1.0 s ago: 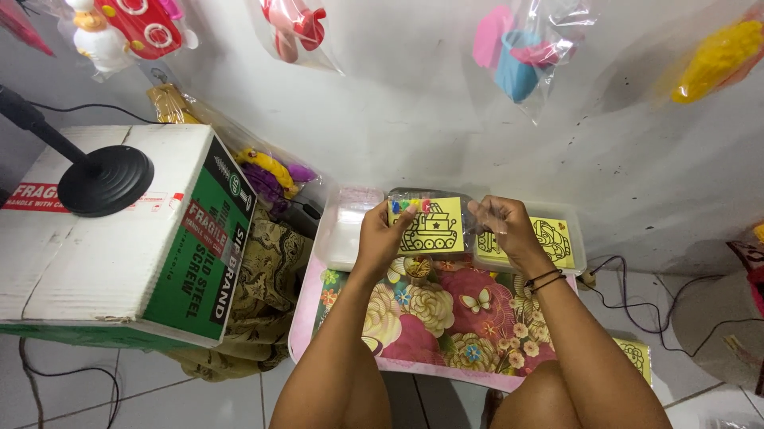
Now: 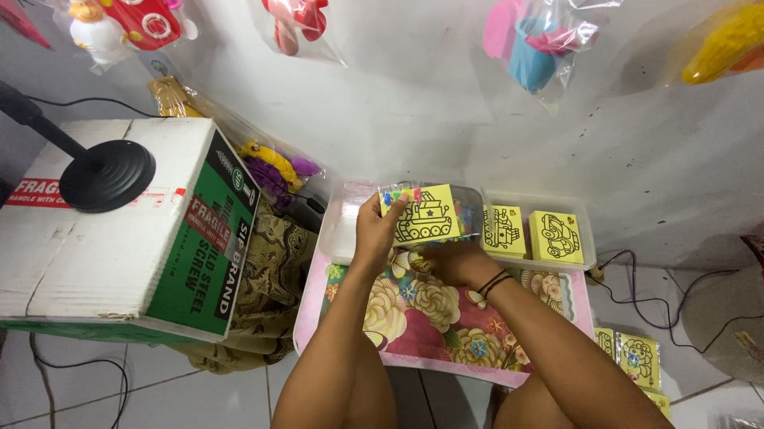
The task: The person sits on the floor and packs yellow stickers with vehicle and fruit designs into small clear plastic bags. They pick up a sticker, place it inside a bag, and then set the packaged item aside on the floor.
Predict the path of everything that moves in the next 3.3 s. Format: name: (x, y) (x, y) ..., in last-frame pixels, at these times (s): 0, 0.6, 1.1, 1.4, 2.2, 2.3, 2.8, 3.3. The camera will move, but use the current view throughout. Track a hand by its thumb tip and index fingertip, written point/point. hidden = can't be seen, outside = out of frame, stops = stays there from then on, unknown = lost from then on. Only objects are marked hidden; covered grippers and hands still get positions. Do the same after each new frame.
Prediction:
right hand: (436, 268)/(420, 254) (434, 272)/(431, 268) (441, 264)/(448, 263) (453, 260)/(467, 259) (412, 298)/(412, 295) (417, 296)/(415, 291) (487, 235)/(480, 229) (505, 205)/(504, 202)

